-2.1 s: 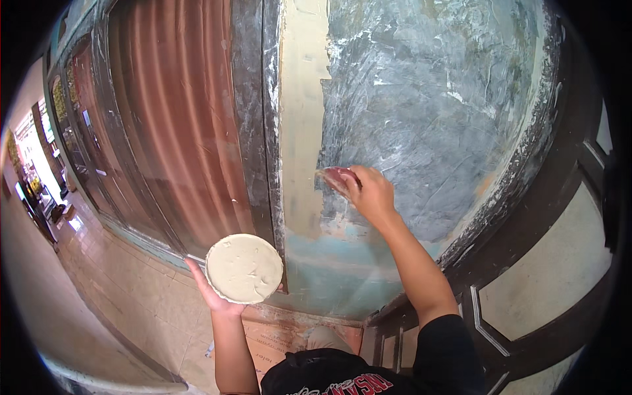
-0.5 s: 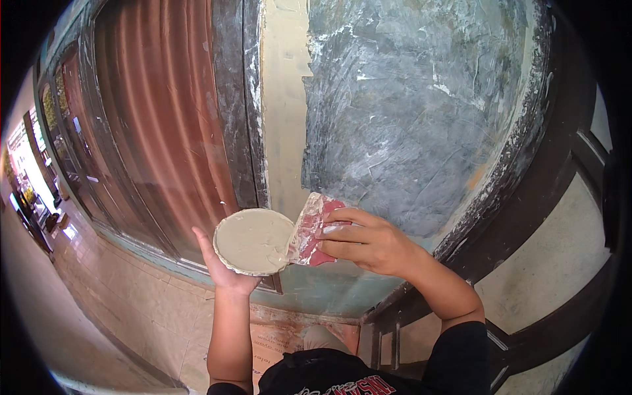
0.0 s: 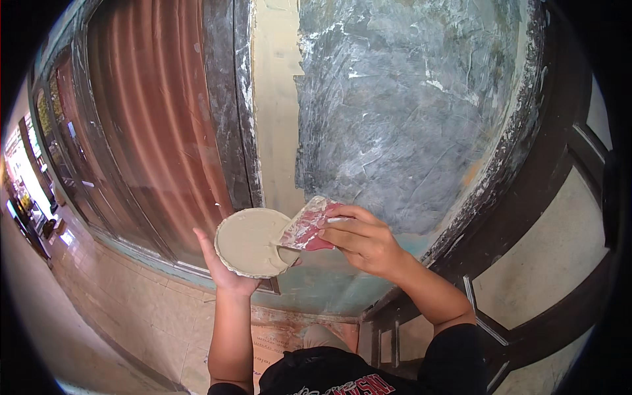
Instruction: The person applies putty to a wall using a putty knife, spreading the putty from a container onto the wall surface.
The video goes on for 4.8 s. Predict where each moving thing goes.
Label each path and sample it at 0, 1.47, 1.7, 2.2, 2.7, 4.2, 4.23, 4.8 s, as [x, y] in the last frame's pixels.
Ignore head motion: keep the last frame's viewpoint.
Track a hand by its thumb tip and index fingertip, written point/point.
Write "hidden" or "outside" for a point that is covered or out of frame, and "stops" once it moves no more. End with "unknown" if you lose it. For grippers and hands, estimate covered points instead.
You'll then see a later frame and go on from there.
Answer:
round container of beige putty: [257, 243] [237, 245] [239, 245] [241, 244] [236, 249] stops
red putty knife: [309, 226] [318, 177] [315, 189] [316, 192] [314, 187] [314, 150] [314, 150] [319, 167]
left hand: [193, 231]/[243, 213] [177, 241]/[225, 215] [178, 241]/[223, 215] [181, 239]/[227, 214] [177, 244]/[223, 218] [178, 241]/[224, 215] [178, 242]/[223, 215] [179, 244]/[226, 221]
right hand: [336, 243]/[324, 234] [322, 174]/[324, 168] [321, 178]/[323, 174] [319, 187]/[320, 180] [321, 182]/[323, 174] [313, 151]/[324, 143] [315, 146]/[327, 138] [318, 167]/[327, 160]

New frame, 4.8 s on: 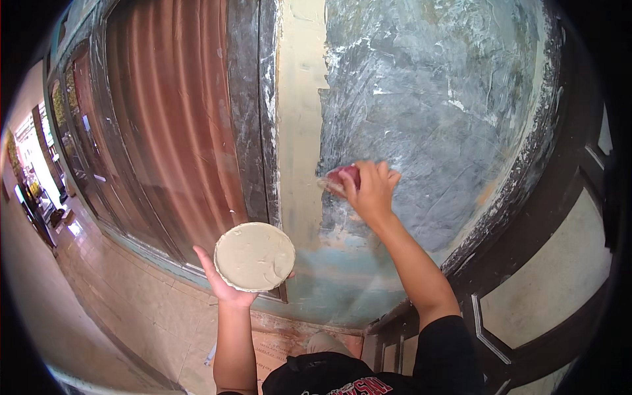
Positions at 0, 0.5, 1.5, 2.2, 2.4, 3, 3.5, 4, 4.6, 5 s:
round container of beige putty: [254, 257] [257, 256] [253, 254] [258, 256] [258, 257] [289, 258] [278, 254] [280, 250] [278, 251] [264, 253]
red putty knife: [341, 181] [345, 177] [338, 179] [328, 227] [329, 201] [343, 232] [353, 214] [347, 237] [332, 233] [336, 213]
left hand: [195, 248]/[245, 228] [196, 246]/[247, 226] [194, 244]/[246, 223] [194, 248]/[248, 226] [196, 247]/[252, 227] [222, 240]/[279, 223] [212, 240]/[274, 220] [215, 236]/[273, 221] [216, 235]/[265, 219] [201, 244]/[253, 223]
right hand: [339, 180]/[349, 174] [345, 178]/[354, 169] [339, 179]/[349, 171] [324, 222]/[332, 213] [329, 199]/[340, 190] [334, 212]/[337, 215] [377, 226]/[366, 219] [365, 264]/[347, 256] [354, 248]/[339, 237] [341, 212]/[344, 205]

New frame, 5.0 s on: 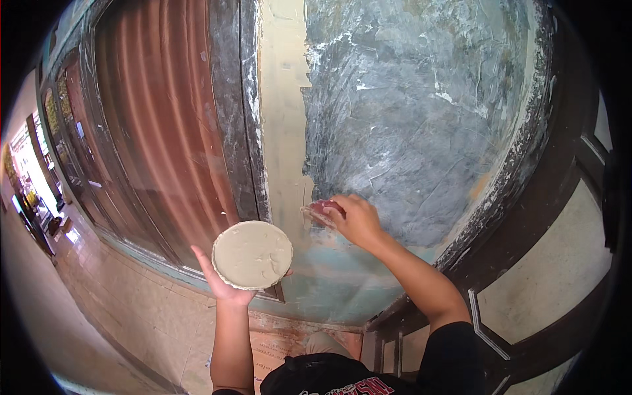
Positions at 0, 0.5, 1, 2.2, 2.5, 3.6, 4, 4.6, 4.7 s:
round container of beige putty: [252, 255] [240, 259] [235, 259] [228, 265] [229, 266] [234, 261] [236, 263] stops
red putty knife: [323, 212] [317, 221] [316, 220] [319, 212] [324, 191] [322, 166] [313, 203] [320, 179] [326, 151]
left hand: [190, 248]/[239, 226] [182, 255]/[229, 232] [177, 257]/[221, 232] [172, 264]/[214, 238] [173, 263]/[219, 239] [177, 256]/[226, 233] [177, 260]/[224, 236] stops
right hand: [328, 210]/[331, 204] [319, 217]/[322, 212] [320, 218]/[324, 216] [325, 210]/[324, 205] [327, 192]/[328, 183] [328, 164]/[332, 155] [312, 200]/[317, 193] [322, 175]/[325, 164] [329, 151]/[334, 140]

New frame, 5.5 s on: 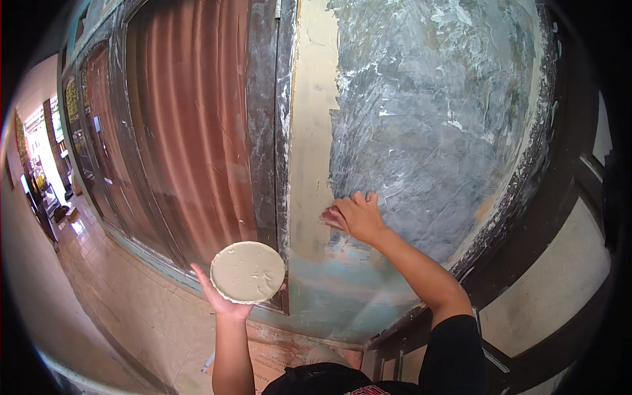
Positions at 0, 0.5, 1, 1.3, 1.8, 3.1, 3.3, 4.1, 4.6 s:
round container of beige putty: [248, 273] [251, 269] [249, 270] [248, 272] [252, 272] [288, 290] [302, 294] [317, 288] [318, 274]
red putty knife: [334, 217] [333, 214] [333, 206] [341, 195] [348, 174] [352, 268] [346, 281] [366, 278] [373, 274]
left hand: [191, 266]/[240, 246] [195, 261]/[243, 245] [191, 264]/[236, 245] [192, 265]/[241, 246] [196, 264]/[245, 247] [232, 274]/[281, 261] [249, 275]/[298, 266] [262, 271]/[317, 260] [264, 249]/[326, 246]
right hand: [335, 210]/[336, 201] [334, 206]/[337, 196] [334, 199]/[337, 188] [340, 193]/[347, 185] [346, 175]/[353, 168] [351, 250]/[344, 250] [346, 263]/[339, 263] [385, 288]/[378, 279] [391, 293]/[378, 281]

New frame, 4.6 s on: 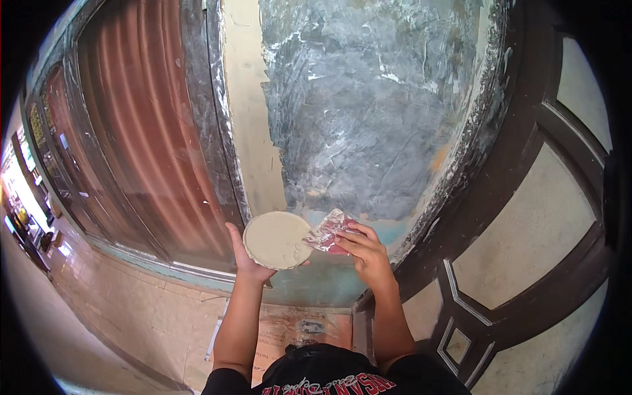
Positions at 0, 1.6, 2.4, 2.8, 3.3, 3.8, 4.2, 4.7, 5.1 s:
round container of beige putty: [278, 240] [264, 257] [235, 251] [232, 254] [232, 255] [232, 256] [229, 255] [230, 256] [234, 254]
red putty knife: [331, 233] [304, 229] [306, 179] [307, 174] [296, 187] [299, 187] [307, 169] [305, 165] [297, 199]
left hand: [224, 223]/[282, 212] [213, 257]/[257, 232] [188, 258]/[226, 228] [185, 263]/[218, 233] stops
right hand: [353, 250]/[336, 239] [324, 237]/[318, 227] [314, 174]/[316, 169] [313, 170]/[313, 165] [305, 183]/[305, 178] [309, 182]/[309, 177] [315, 170]/[315, 163] [315, 163]/[315, 156] [303, 195]/[303, 192]

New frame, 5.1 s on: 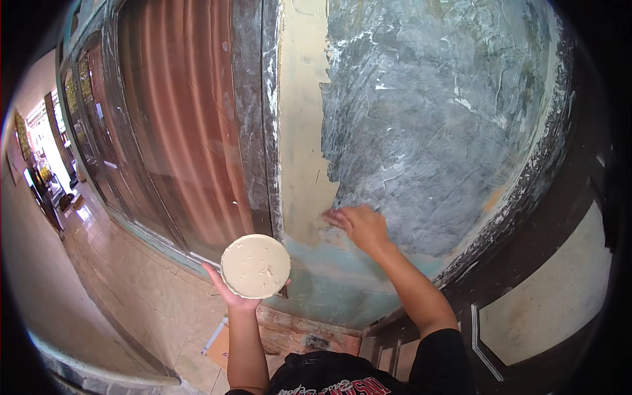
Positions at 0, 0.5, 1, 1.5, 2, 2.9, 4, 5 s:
round container of beige putty: [256, 267] [253, 266] [259, 266] [265, 264] [272, 254] [284, 260] [260, 265] hidden
red putty knife: [335, 218] [336, 240] [340, 232] [354, 188] [328, 234] [339, 185] [352, 161] [351, 186]
left hand: [200, 266]/[244, 240] [201, 264]/[244, 239] [205, 264]/[247, 240] [208, 258]/[257, 234] [212, 245]/[269, 224] [224, 245]/[278, 229] [205, 254]/[257, 237] unknown
right hand: [342, 215]/[342, 211] [343, 235]/[344, 233] [344, 227]/[345, 221] [371, 190]/[370, 181] [351, 247]/[337, 244] [358, 194]/[356, 184] [363, 154]/[364, 148] [362, 177]/[364, 169]

